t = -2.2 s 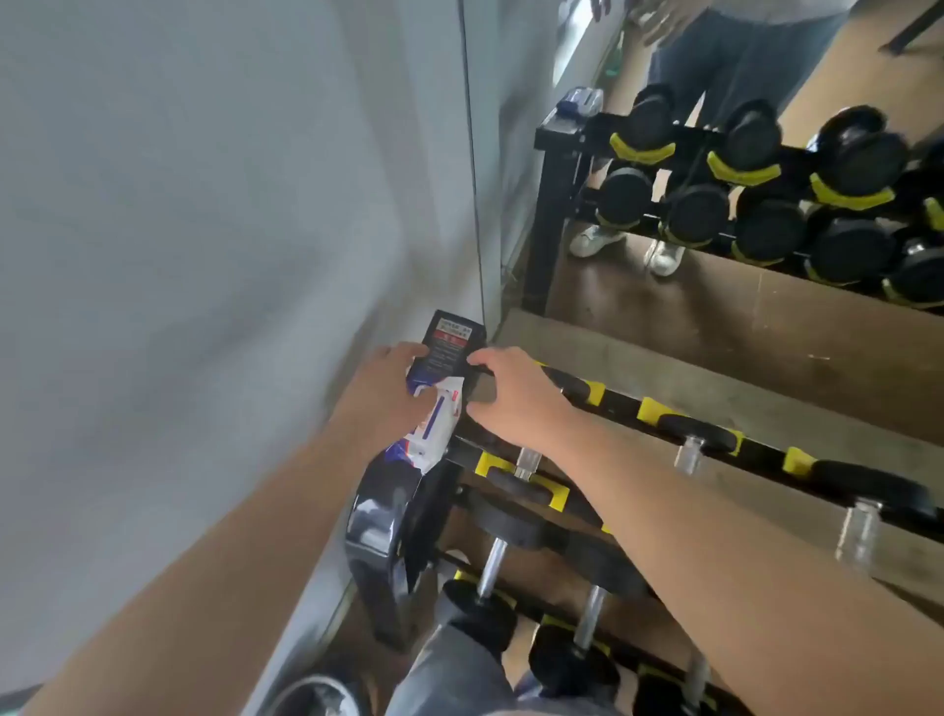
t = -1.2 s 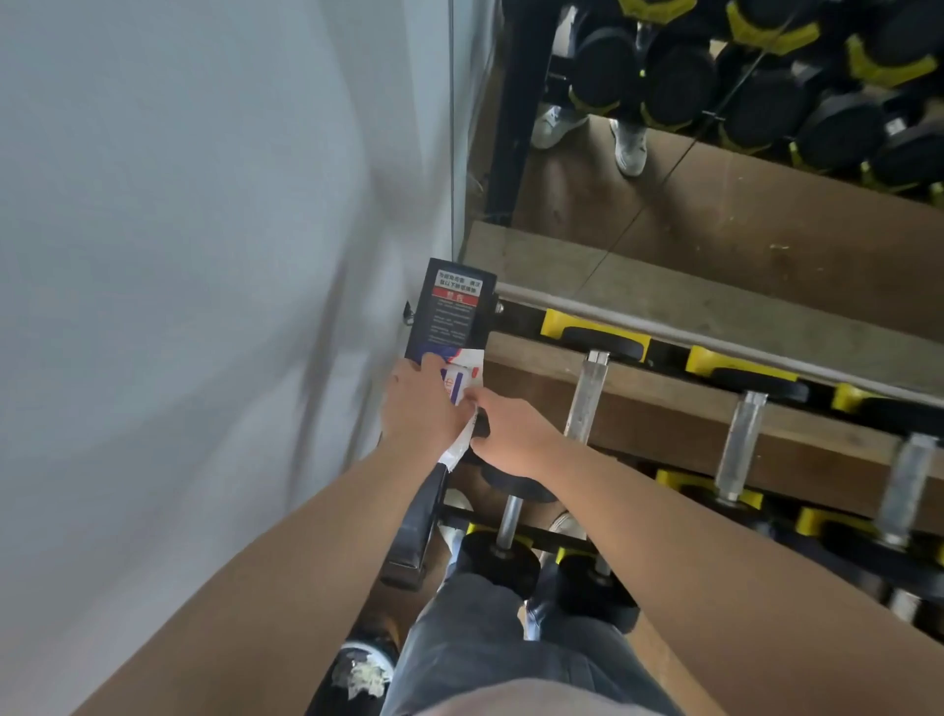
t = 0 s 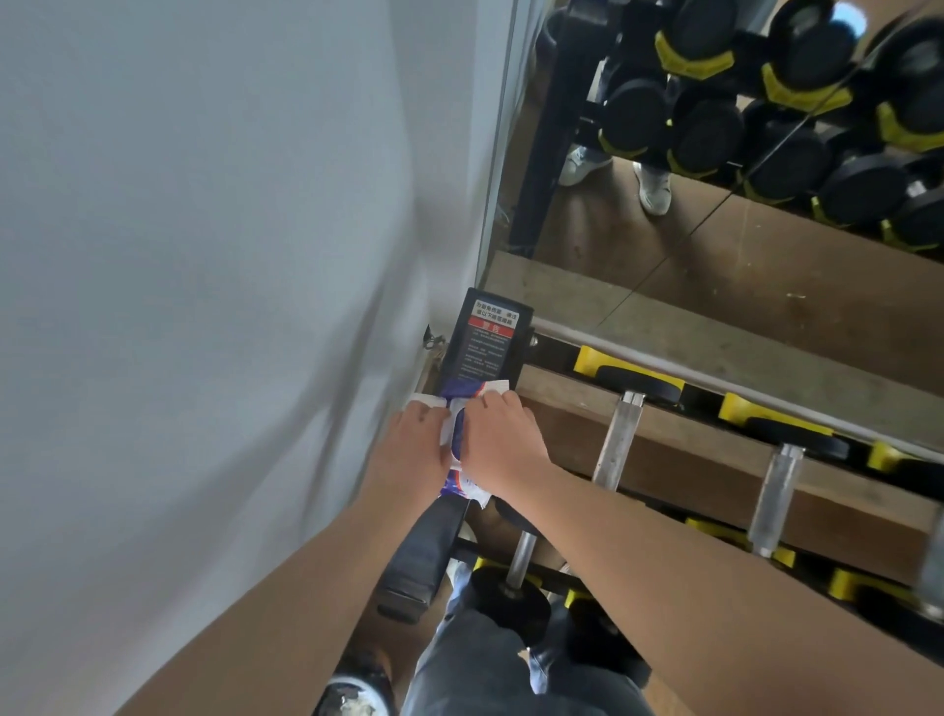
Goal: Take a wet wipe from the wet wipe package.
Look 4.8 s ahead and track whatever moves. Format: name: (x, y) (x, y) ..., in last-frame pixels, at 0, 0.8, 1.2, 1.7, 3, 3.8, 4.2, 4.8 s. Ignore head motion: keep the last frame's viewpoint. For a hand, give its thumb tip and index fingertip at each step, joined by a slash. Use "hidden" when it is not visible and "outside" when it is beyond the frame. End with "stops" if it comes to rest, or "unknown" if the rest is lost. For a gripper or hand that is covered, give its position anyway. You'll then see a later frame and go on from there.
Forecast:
blue and white wet wipe package: (463, 438) (472, 442) (476, 447) (474, 451) (465, 463) stops
white wet wipe: hidden hidden hidden (460, 428) (439, 364) (471, 408) (531, 447) hidden
left hand: (449, 432)/(445, 403) (471, 438)/(466, 440) (461, 470)/(462, 456) (445, 416)/(445, 421) (404, 341)/(424, 340) (403, 396)/(393, 379) (376, 406)/(375, 381) (426, 440)/(429, 420)
right hand: (458, 433)/(463, 409) (485, 474)/(472, 459) (491, 492)/(478, 443) (494, 499)/(468, 450) (448, 426)/(456, 403) (521, 405)/(517, 396) (532, 389)/(535, 393) (483, 487)/(464, 451)

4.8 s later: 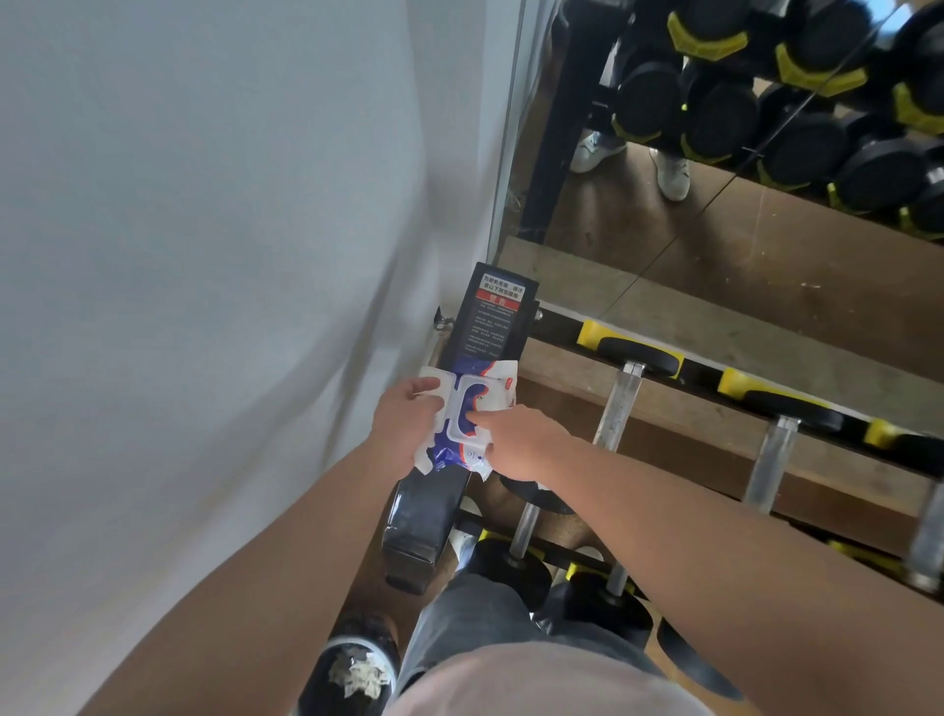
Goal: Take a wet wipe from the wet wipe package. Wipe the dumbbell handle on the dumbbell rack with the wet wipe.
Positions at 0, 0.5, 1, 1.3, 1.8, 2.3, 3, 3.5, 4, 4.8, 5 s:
blue and white wet wipe package: (470, 418) (469, 419) (482, 444) (464, 419) (462, 412) (477, 347) (460, 351) stops
white wet wipe: hidden hidden (532, 488) (507, 458) (505, 464) (515, 426) (585, 403) (653, 448) (652, 394) (623, 451) (636, 406)
left hand: (434, 403)/(437, 384) (430, 388)/(433, 372) (487, 419)/(480, 406) (470, 409)/(453, 388) (454, 396)/(436, 393) (469, 364)/(462, 337) (586, 410)/(591, 383) (566, 403)/(579, 391) (581, 409)/(594, 402) (568, 410)/(585, 394) (569, 407)/(584, 392)
right hand: (487, 449)/(469, 416) (492, 448)/(475, 398) (486, 424)/(494, 406) (470, 407)/(475, 353) (482, 405)/(483, 409) (498, 366)/(498, 338) (613, 410)/(605, 367) (662, 457)/(647, 409) (656, 401)/(666, 377) (628, 461)/(615, 450) (638, 412)/(631, 387)

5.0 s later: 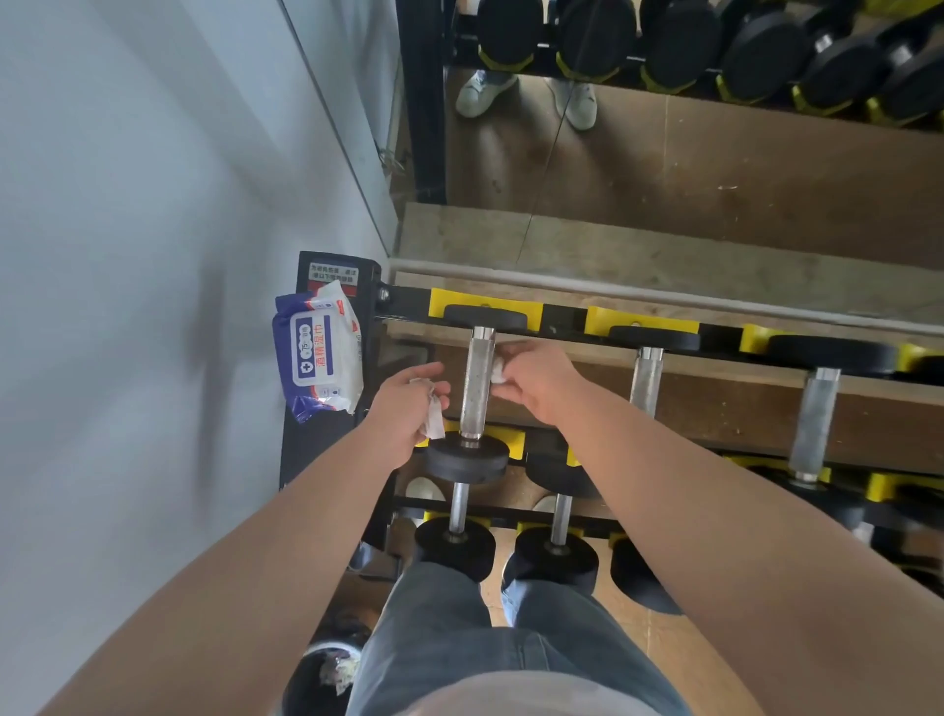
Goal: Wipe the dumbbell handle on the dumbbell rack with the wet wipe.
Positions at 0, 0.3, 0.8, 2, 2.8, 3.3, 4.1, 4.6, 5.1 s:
white wet wipe: (499, 369) (479, 422) (463, 411) (494, 407) (497, 359) (485, 387) (482, 393) (484, 348) (463, 377)
white wet wipe piece: (432, 413) (430, 410) (435, 419) (427, 435) (430, 434) (438, 386) (447, 394) (440, 389) (426, 380)
left hand: (426, 387)/(441, 367) (423, 383)/(440, 364) (436, 382)/(449, 366) (439, 390)/(453, 377) (432, 395)/(444, 374) (469, 377)/(472, 370) (484, 401)/(471, 402) (480, 337)/(469, 346) (458, 379)/(453, 374)
right hand: (500, 375)/(491, 350) (481, 427)/(484, 414) (470, 406)/(464, 410) (491, 435)/(484, 429) (494, 359)/(487, 335) (484, 391)/(482, 376) (494, 387)/(490, 377) (503, 372)/(492, 371) (496, 387)/(490, 382)

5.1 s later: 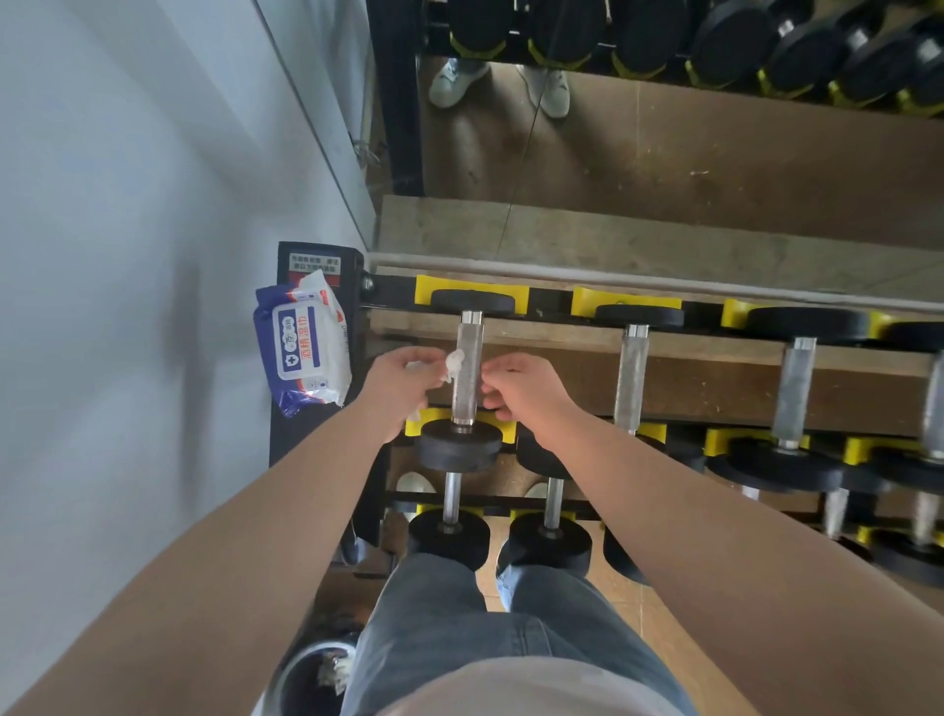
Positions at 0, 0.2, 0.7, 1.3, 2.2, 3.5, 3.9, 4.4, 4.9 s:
white wet wipe: (453, 363) (447, 355) (452, 325) (450, 359) (449, 358) (465, 380) (462, 388) (456, 348) (492, 349)
white wet wipe piece: (416, 368) (416, 373) (416, 385) (415, 399) (420, 389) hidden (391, 432) (401, 425) (415, 422)
left hand: (448, 365)/(443, 361) (447, 379)/(455, 374) (444, 331)/(453, 330) (447, 370)/(459, 354) (446, 354)/(455, 342) (459, 376)/(458, 374) (429, 377)/(434, 385) (432, 375)/(440, 383) (443, 373)/(449, 378)
right hand: (487, 371)/(481, 366) (494, 370)/(487, 368) (497, 376)/(489, 375) (506, 378)/(500, 377) (506, 378)/(498, 377) (476, 374)/(470, 367) (470, 385)/(461, 378) (470, 368)/(454, 353) (493, 350)/(490, 328)

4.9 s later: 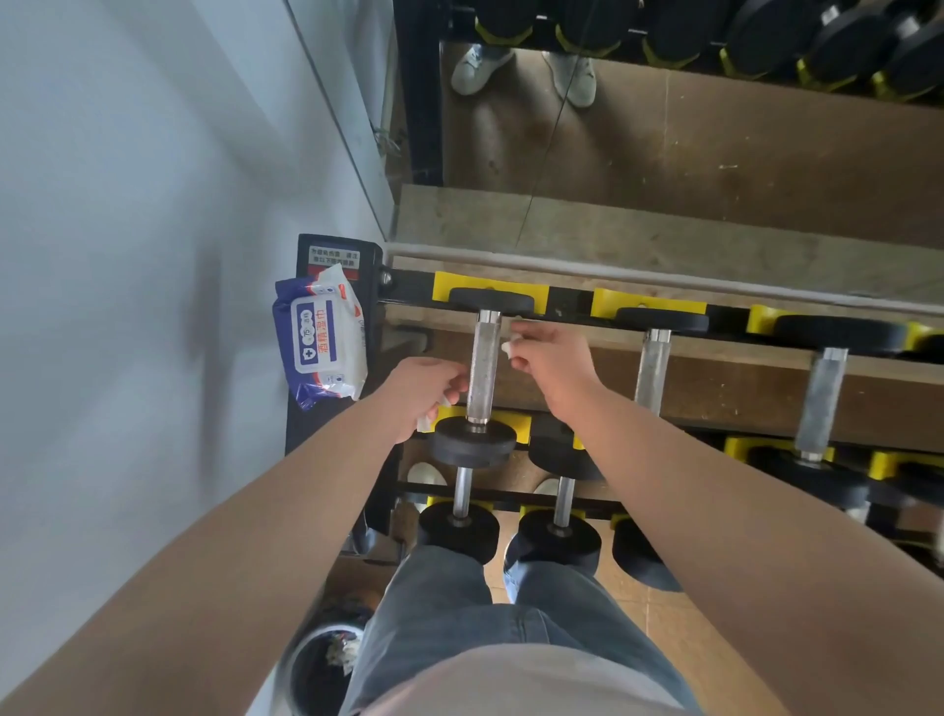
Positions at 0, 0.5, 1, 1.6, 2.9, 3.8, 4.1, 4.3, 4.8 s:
white wet wipe: (509, 348) hidden hidden hidden (543, 405) (666, 358) (642, 434) (654, 371) (670, 390)
white wet wipe piece: (429, 419) (426, 417) (423, 415) (426, 414) (473, 440) (604, 466) (592, 458) (592, 456) (597, 464)
left hand: (458, 372)/(465, 377) (457, 371)/(465, 375) (459, 366)/(462, 371) (460, 366)/(465, 371) (535, 394)/(542, 390) (620, 418)/(626, 404) (608, 407)/(616, 398) (612, 402)/(620, 398) (614, 415)/(626, 408)
right hand: (510, 350)/(508, 328) (497, 367)/(481, 347) (497, 363)/(490, 338) (502, 339)/(501, 338) (542, 410)/(535, 384) (682, 359)/(662, 346) (655, 434)/(652, 446) (670, 369)/(655, 372) (679, 389)/(674, 386)

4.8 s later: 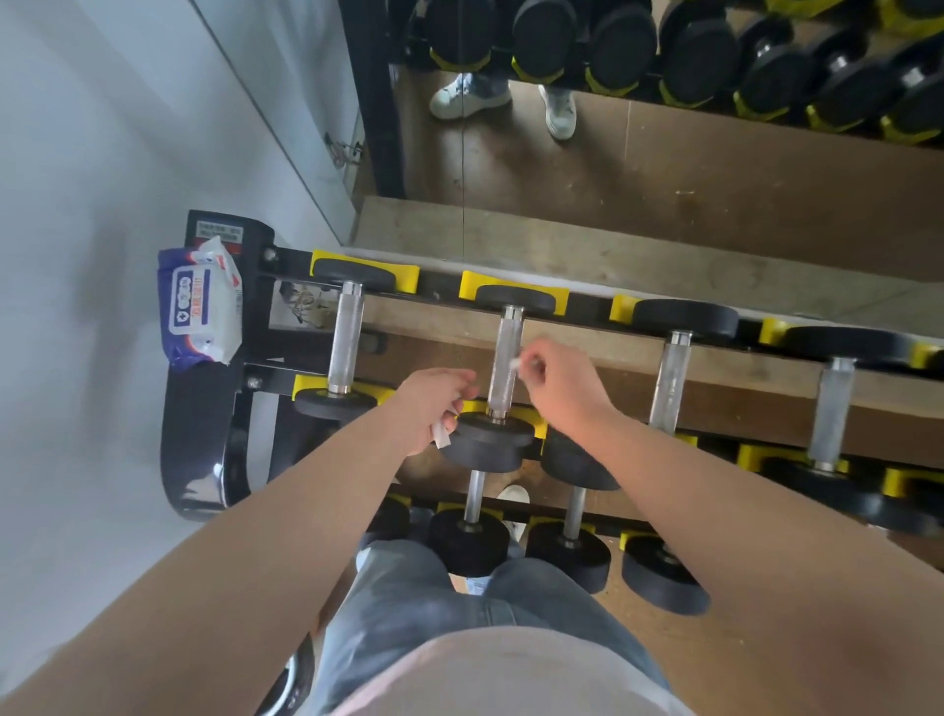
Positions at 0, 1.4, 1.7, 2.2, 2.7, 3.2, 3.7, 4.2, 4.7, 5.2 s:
white wet wipe: (515, 365) hidden (517, 392) (520, 380) (525, 366) (508, 389) (491, 413) (511, 339) (483, 401) (482, 386)
white wet wipe piece: (441, 433) (436, 426) (438, 425) (433, 425) (446, 420) (446, 426) (447, 430) (429, 382) (437, 372) hidden
left hand: (462, 387)/(473, 381) (461, 380)/(468, 375) (458, 380)/(468, 373) (455, 380)/(461, 373) (474, 370)/(478, 370) (463, 382)/(475, 373) (434, 395)/(454, 377) (419, 378)/(416, 351) (438, 385)/(456, 356) (436, 369)/(467, 360)
right hand: (522, 363)/(520, 361) (520, 354)/(520, 332) (519, 399)/(510, 394) (522, 391)/(511, 399) (514, 366)/(521, 355) (494, 412)/(493, 420) (501, 407)/(505, 426) (524, 335)/(511, 332) (490, 403)/(499, 422) (494, 401)/(493, 412)

